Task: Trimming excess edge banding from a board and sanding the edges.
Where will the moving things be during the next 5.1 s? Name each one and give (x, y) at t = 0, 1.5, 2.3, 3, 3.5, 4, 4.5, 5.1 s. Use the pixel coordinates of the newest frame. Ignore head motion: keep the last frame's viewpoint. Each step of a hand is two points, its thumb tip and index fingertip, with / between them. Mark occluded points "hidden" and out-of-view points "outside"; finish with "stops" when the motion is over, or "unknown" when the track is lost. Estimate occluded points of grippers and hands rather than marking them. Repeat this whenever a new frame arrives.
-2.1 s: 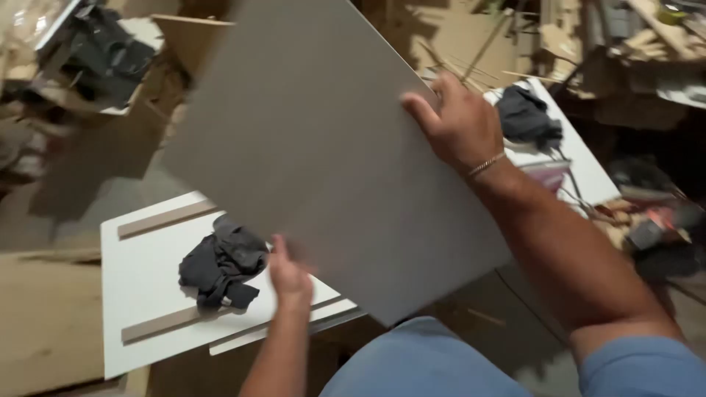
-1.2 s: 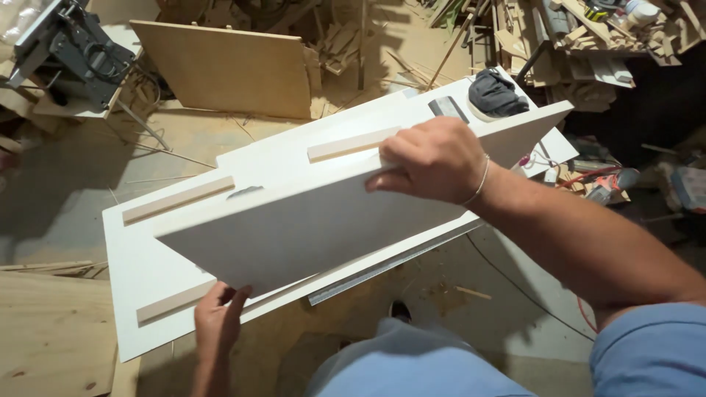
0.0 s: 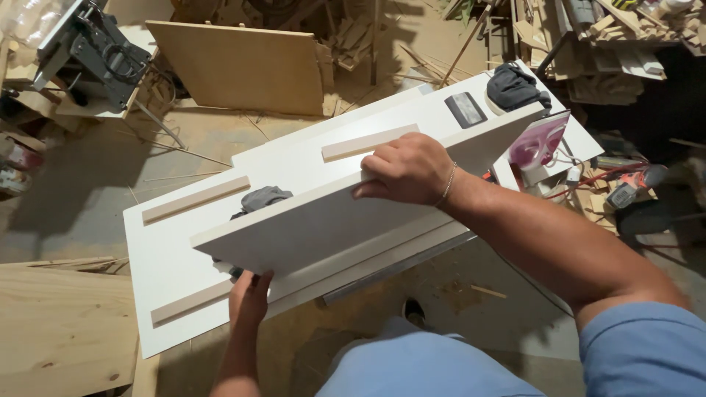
white laminated board: (347, 215) (416, 171) (484, 148) (532, 122) (541, 114) (537, 104) (499, 132) (500, 136)
white sanding block with dark sandpaper: (505, 173) (527, 162) (524, 167) (595, 79) (633, 43) (585, 96) (623, 78) (631, 69)
left hand: (267, 273)/(269, 272) (489, 157)/(467, 156) (553, 119)/(540, 134) (556, 111)/(534, 105) (568, 105)/(527, 85) (567, 124)/(551, 110) (532, 160)/(523, 142) (531, 160)/(526, 144)
right hand: (351, 192)/(381, 173) (503, 191)/(523, 182) (501, 194)/(512, 186) (541, 133)/(536, 119) (556, 111)/(555, 92) (538, 135)/(531, 129) (581, 138)/(574, 117) (574, 130)/(571, 112)

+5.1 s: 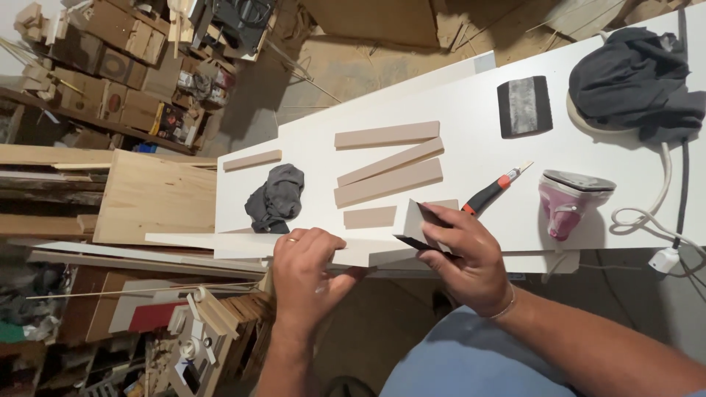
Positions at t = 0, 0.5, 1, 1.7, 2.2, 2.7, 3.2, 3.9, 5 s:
white laminated board: (276, 247) (276, 248) (283, 246) (286, 242) (284, 242) (284, 240) (301, 244) (242, 247) (234, 254)
white sanding block with dark sandpaper: (426, 229) (386, 253) (374, 259) (373, 259) (391, 261) (425, 239) (427, 235) (340, 254) (395, 226)
left hand: (347, 270)/(340, 252) (359, 269)/(343, 250) (365, 264)/(338, 259) (359, 260)/(338, 257) (342, 273)/(342, 250) (342, 273)/(340, 249) (372, 248)/(368, 247) (309, 235)/(319, 245) (338, 271)/(317, 245)
right hand: (422, 252)/(425, 228) (393, 278)/(392, 259) (392, 280)/(386, 261) (392, 280)/(383, 262) (406, 281)/(401, 265) (428, 261)/(429, 242) (430, 257)/(430, 238) (359, 274)/(339, 258) (403, 229)/(386, 215)

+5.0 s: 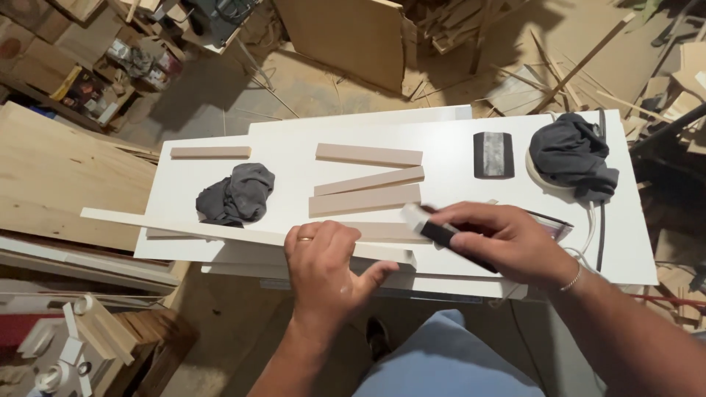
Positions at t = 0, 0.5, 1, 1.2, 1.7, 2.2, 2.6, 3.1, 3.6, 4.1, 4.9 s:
white laminated board: (270, 241) (277, 237) (284, 236) (292, 234) (294, 239) (295, 231) (291, 181) (192, 196) (215, 222) (253, 211) (262, 241)
white sanding block with dark sandpaper: (443, 234) (430, 226) (457, 236) (467, 246) (480, 258) (529, 291) (577, 104) (473, 92) (414, 123) (431, 125) (475, 158)
left hand: (397, 269)/(358, 244) (405, 269)/(359, 249) (410, 245)/(393, 254) (407, 246)/(405, 232) (410, 260)/(366, 251) (220, 219)/(217, 208) outside/(81, 198) outside/(57, 191) (51, 217)/(138, 188) (90, 198)/(154, 206) (422, 212)/(400, 187)
right hand: (453, 237)/(434, 222) (434, 233)/(415, 223) (458, 236)/(444, 221) (471, 246)/(459, 228) (480, 260)/(478, 240) (550, 283)/(531, 264) (545, 127)/(588, 106) (427, 140)/(494, 104) (418, 170)/(421, 128) (422, 161)/(446, 123) (474, 172)/(483, 134)

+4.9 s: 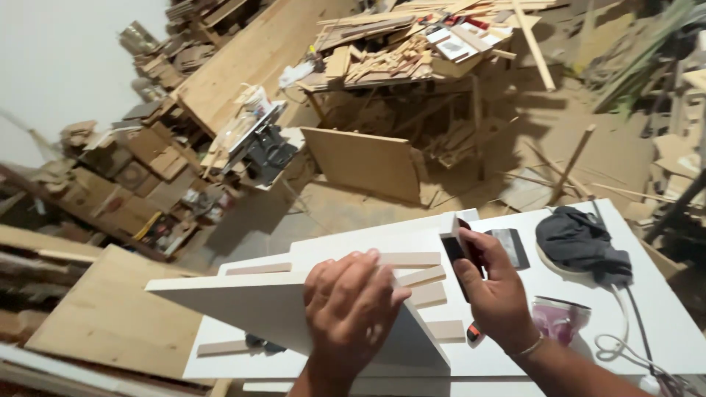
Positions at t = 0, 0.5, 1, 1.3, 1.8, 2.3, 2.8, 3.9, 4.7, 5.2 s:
white laminated board: (303, 314) (307, 328) (279, 334) (284, 326) (310, 323) (317, 317) (334, 319) (345, 303) (343, 314) (331, 312)
white sanding block with dark sandpaper: (460, 251) (455, 254) (396, 285) (436, 264) (426, 249) (411, 255) (401, 267) (398, 263) (428, 271) (397, 299)
left hand: (408, 289)/(389, 271) (386, 306)/(345, 272) (381, 306)/(339, 278) (383, 306)/(341, 272) (390, 303)/(347, 270) (391, 300)/(348, 267) (388, 296)/(347, 265) (392, 293)/(350, 261) (339, 272)/(342, 293) (333, 276)/(341, 290)
right hand: (462, 263)/(462, 233) (462, 270)/(455, 239) (409, 311)/(399, 282) (439, 288)/(440, 257) (431, 274)/(432, 240) (421, 278)/(417, 255) (411, 296)/(407, 268) (412, 289)/(408, 269) (438, 299)/(436, 267) (411, 321)/(406, 302)

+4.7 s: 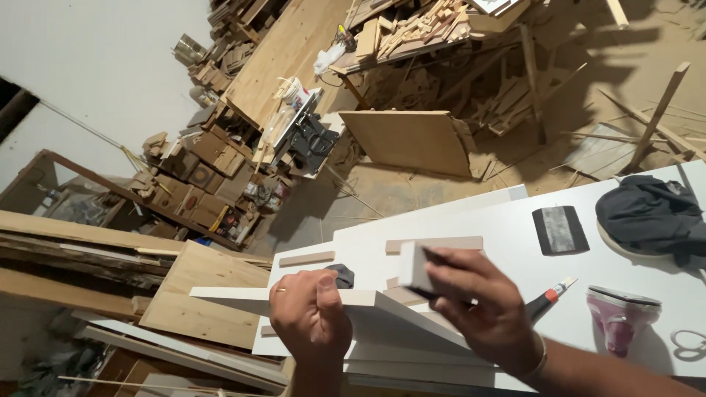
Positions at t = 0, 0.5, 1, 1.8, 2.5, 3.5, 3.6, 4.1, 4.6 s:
white laminated board: (331, 320) (321, 318) (300, 324) (287, 337) (331, 338) (344, 338) (343, 339) (336, 344) (289, 354)
white sanding block with dark sandpaper: (426, 271) (387, 303) (344, 295) (444, 269) (485, 286) (494, 287) (493, 287) (483, 291) (438, 288)
left hand: (321, 281)/(336, 297) (318, 284)/(336, 293) (311, 287)/(321, 269) (314, 295)/(326, 289) (366, 303)/(360, 281) (357, 312)/(370, 306) (358, 315)/(371, 305) (365, 336)/(364, 348) (364, 338)/(341, 307)
right hand: (437, 299)/(433, 267) (402, 325)/(397, 306) (367, 326)/(346, 298) (463, 298)/(451, 264) (504, 315)/(495, 279) (513, 314)/(504, 279) (512, 316)/(502, 279) (502, 319)/(491, 283) (457, 315)/(442, 285)

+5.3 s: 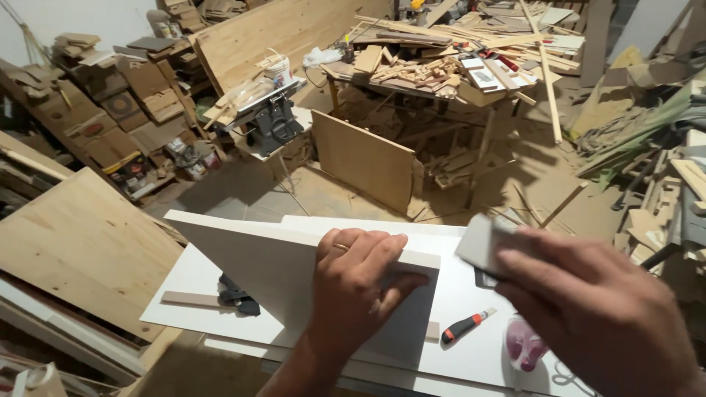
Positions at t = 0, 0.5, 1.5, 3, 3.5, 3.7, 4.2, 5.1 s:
white laminated board: (309, 281) (311, 282) (354, 286) (369, 281) (395, 262) (380, 270) (294, 283) (270, 299)
white sanding block with dark sandpaper: (494, 251) (484, 242) (522, 259) (506, 283) (461, 363) (456, 363) (471, 350) hidden
left hand: (429, 275)/(403, 241) (441, 282)/(401, 256) (415, 246)/(399, 272) (452, 259)/(423, 272) (442, 283)/(386, 280) (396, 277)/(350, 261) (323, 273)/(299, 243) (139, 269)/(172, 266)
right hand: (501, 290)/(507, 255) (488, 283)/(492, 243) (517, 288)/(527, 258) (501, 308)/(505, 281) (456, 379)/(449, 366) (450, 373)/(444, 361) (408, 364)/(406, 349) (346, 304)/(359, 291)

